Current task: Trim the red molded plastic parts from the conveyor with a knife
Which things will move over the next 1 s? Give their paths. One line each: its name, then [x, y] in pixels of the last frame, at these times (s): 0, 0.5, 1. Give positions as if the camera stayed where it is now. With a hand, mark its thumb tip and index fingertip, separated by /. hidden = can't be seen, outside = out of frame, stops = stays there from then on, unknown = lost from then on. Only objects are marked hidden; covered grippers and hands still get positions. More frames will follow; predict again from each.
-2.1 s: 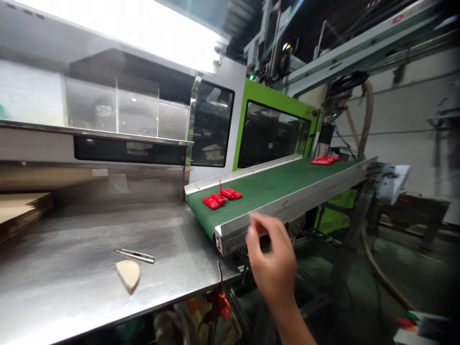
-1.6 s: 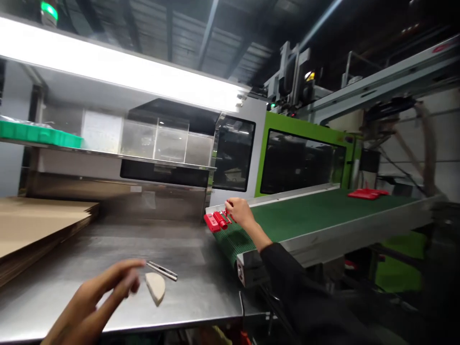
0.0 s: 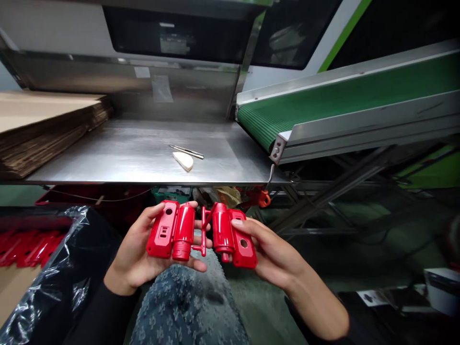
red plastic part with threaded barrel: [171, 231] [187, 215] [169, 216]
red plastic part with stepped barrel: [233, 236] [236, 224] [224, 229]
thin red plastic sprue: [204, 226] [212, 203] [197, 206]
left hand: [168, 205]/[197, 204] [172, 196]/[198, 210] [167, 199]/[196, 203]
right hand: [231, 221]/[219, 217] [232, 214]/[222, 211] [238, 221]/[228, 207]

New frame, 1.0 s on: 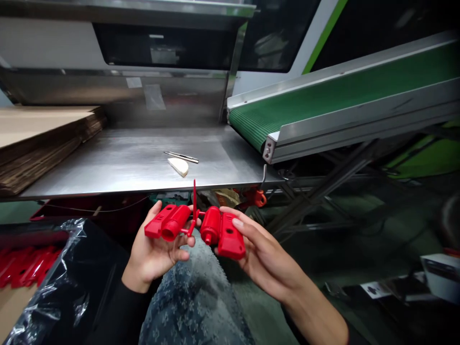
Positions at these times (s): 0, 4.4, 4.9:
red plastic part with stepped barrel: [222, 232] hidden [216, 160]

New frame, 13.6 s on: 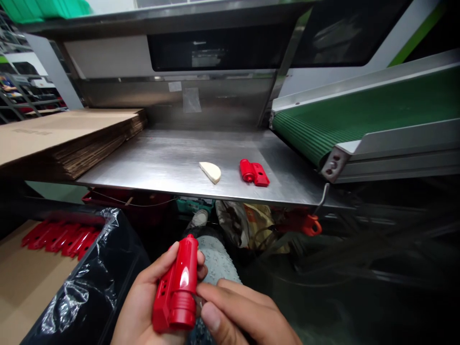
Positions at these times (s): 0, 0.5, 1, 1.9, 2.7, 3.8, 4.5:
red plastic part with threaded barrel: [178, 286] [178, 286] [178, 289] [173, 275] [178, 279] [160, 204] [155, 168]
red plastic part with stepped barrel: [254, 172] [254, 172] [254, 172] [254, 172] [254, 172] [254, 172] [255, 189]
slim metal utility knife: hidden hidden [226, 293] [212, 273] [214, 274] [227, 171] [272, 183]
left hand: [185, 249]/[194, 251] [186, 247]/[195, 250] [188, 250]/[196, 252] [179, 242]/[188, 244] [181, 247]/[189, 240] [163, 177]/[166, 184] [218, 184]/[218, 184]

